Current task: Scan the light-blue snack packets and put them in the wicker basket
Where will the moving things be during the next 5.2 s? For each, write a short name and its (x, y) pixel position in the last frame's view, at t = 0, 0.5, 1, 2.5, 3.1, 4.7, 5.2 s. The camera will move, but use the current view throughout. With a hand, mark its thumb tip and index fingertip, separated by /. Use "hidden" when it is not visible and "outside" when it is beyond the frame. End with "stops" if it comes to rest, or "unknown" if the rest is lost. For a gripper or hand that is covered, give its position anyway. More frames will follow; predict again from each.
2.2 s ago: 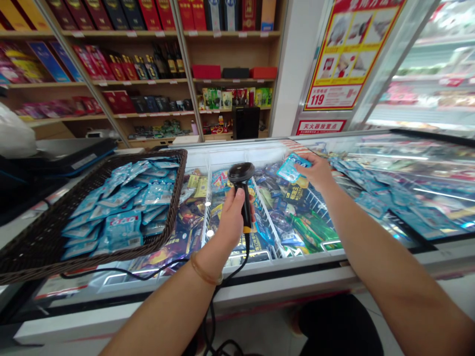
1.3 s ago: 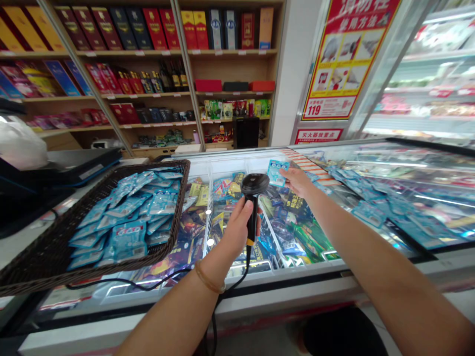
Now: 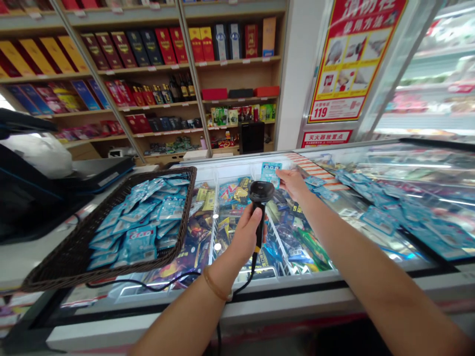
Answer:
black handheld barcode scanner: (260, 206) (153, 198) (162, 201) (250, 205) (269, 211) (247, 204) (139, 214)
light-blue snack packet: (271, 175) (191, 175) hidden hidden hidden hidden hidden
light-blue snack packet: hidden hidden hidden (299, 183) (278, 175) (268, 181) (163, 172)
left hand: (262, 206)/(262, 211) (143, 182)/(161, 194) (151, 188)/(167, 195) (251, 203)/(250, 210) (270, 216)/(271, 216) (252, 200)/(252, 209) (129, 202)/(151, 212)
right hand: (271, 169)/(274, 175) (195, 171)/(200, 172) (195, 181)/(194, 180) (298, 179)/(298, 179) (281, 171)/(285, 178) (265, 173)/(273, 176) (173, 170)/(172, 167)

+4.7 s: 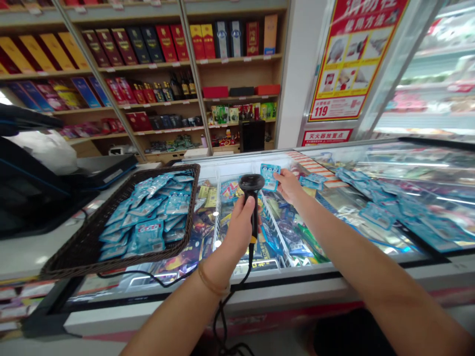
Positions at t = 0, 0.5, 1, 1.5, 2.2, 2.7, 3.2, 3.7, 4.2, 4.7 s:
black handheld barcode scanner: (252, 198) (150, 206) (172, 197) (244, 191) (252, 201) (253, 202) (257, 202) (273, 204) (277, 206) (270, 202)
light-blue snack packet: (270, 177) (168, 169) hidden hidden hidden hidden hidden hidden hidden hidden
light-blue snack packet: hidden hidden hidden hidden hidden (295, 183) (295, 178) (289, 167) (285, 167) (283, 168)
left hand: (257, 194)/(256, 203) (141, 195)/(160, 205) (166, 185)/(178, 195) (243, 183)/(246, 193) (254, 195)/(254, 204) (256, 196)/(256, 206) (261, 198)/(259, 206) (276, 207)/(276, 210) (279, 210)/(280, 213) (275, 207)/(272, 208)
right hand: (267, 170)/(275, 173) (178, 166)/(177, 163) (200, 169)/(199, 165) (290, 181)/(291, 175) (295, 187)/(298, 184) (293, 188)/(303, 181) (294, 177)/(293, 175) (290, 161)/(291, 169) (288, 163)/(289, 170) (285, 166)/(287, 172)

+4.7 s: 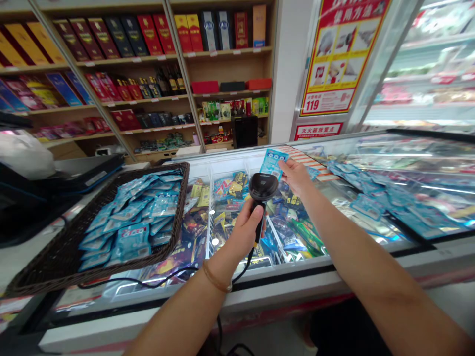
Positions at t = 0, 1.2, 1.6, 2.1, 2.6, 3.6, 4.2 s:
black handheld barcode scanner: (260, 201) (175, 193) (236, 190) (238, 197) (242, 199) (263, 203) (249, 195)
light-blue snack packet: (274, 164) (138, 204) stops
light-blue snack packet: (311, 173) (311, 173) (311, 173) (296, 177) (282, 181) (277, 163) (272, 169)
left hand: (264, 205)/(263, 206) (170, 184)/(185, 194) (235, 184)/(238, 193) (238, 191)/(240, 201) (244, 193)/(245, 202) (264, 204)/(266, 210) (251, 192)/(251, 200)
right hand: (275, 163)/(278, 168) (213, 172)/(211, 175) (290, 178)/(294, 174) (280, 181)/(282, 185) (279, 186)/(285, 173) (277, 161)/(278, 166) (270, 166)/(274, 172)

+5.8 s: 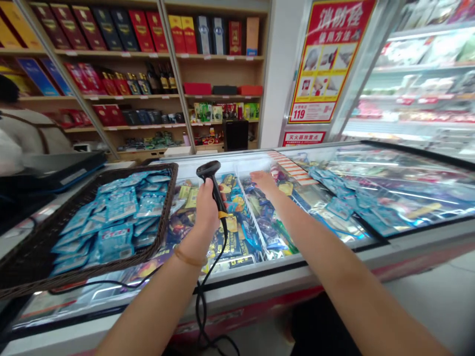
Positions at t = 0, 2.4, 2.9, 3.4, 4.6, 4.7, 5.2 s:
black handheld barcode scanner: (213, 185) (223, 194) (227, 196) (227, 193) (225, 193) (212, 188) (120, 191)
bunch of light-blue snack packets: (361, 210) (281, 177) (277, 183) (276, 178) stops
light-blue snack packet: hidden hidden (272, 187) (241, 169) (238, 171) (226, 170) hidden
left hand: (211, 174)/(216, 185) (222, 188)/(226, 199) (228, 189)/(230, 199) (230, 190)/(231, 198) (227, 186)/(228, 195) (213, 179)/(216, 190) (110, 178)/(128, 189)
right hand: (252, 178)/(249, 176) (281, 175)/(291, 171) (272, 195)/(275, 187) (241, 172)/(242, 174) (237, 167)/(241, 172) (227, 167)/(231, 170) (143, 168)/(148, 167)

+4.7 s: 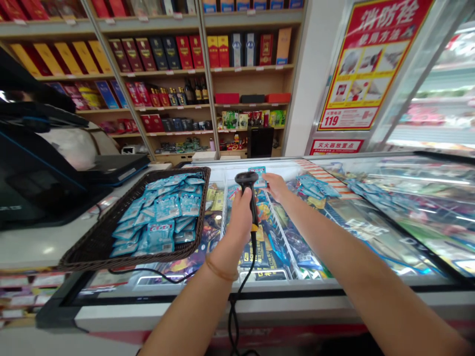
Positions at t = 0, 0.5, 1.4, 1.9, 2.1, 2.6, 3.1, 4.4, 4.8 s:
black handheld barcode scanner: (249, 193) (173, 189) (260, 199) (256, 202) (257, 204) (259, 205) (259, 205) (283, 210) (281, 211)
light-blue snack packet: hidden hidden hidden hidden hidden (289, 190) (288, 190) (285, 176) (285, 176)
left hand: (252, 184)/(252, 195) (169, 177)/(179, 187) (262, 190)/(261, 199) (258, 196)/(257, 206) (259, 196)/(258, 206) (261, 197)/(259, 207) (262, 198)/(260, 208) (285, 211)/(282, 217) (283, 211)/(281, 216)
right hand: (259, 173)/(263, 176) (185, 169)/(189, 168) (308, 186)/(309, 180) (317, 185)/(318, 186) (303, 182)/(300, 182) (287, 198)/(293, 181) (295, 188)/(296, 186) (290, 179)/(296, 183) (290, 179)/(295, 181)

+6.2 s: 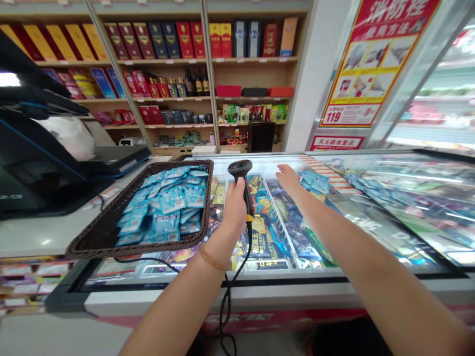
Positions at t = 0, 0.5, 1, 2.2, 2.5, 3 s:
black handheld barcode scanner: (243, 183) (260, 191) (268, 196) (285, 201) (285, 202) (242, 178)
light-blue snack packet: hidden (320, 182) (322, 172) (290, 168) (290, 169) (252, 170)
left hand: (245, 174)/(246, 186) (264, 186)/(261, 194) (272, 192)/(269, 201) (287, 204)/(286, 206) (287, 203)/(285, 205) (245, 172)/(246, 184)
right hand: (277, 174)/(275, 167) (308, 184)/(332, 180) (316, 173)/(318, 172) (294, 164)/(297, 173) (294, 164)/(295, 172) (248, 163)/(253, 167)

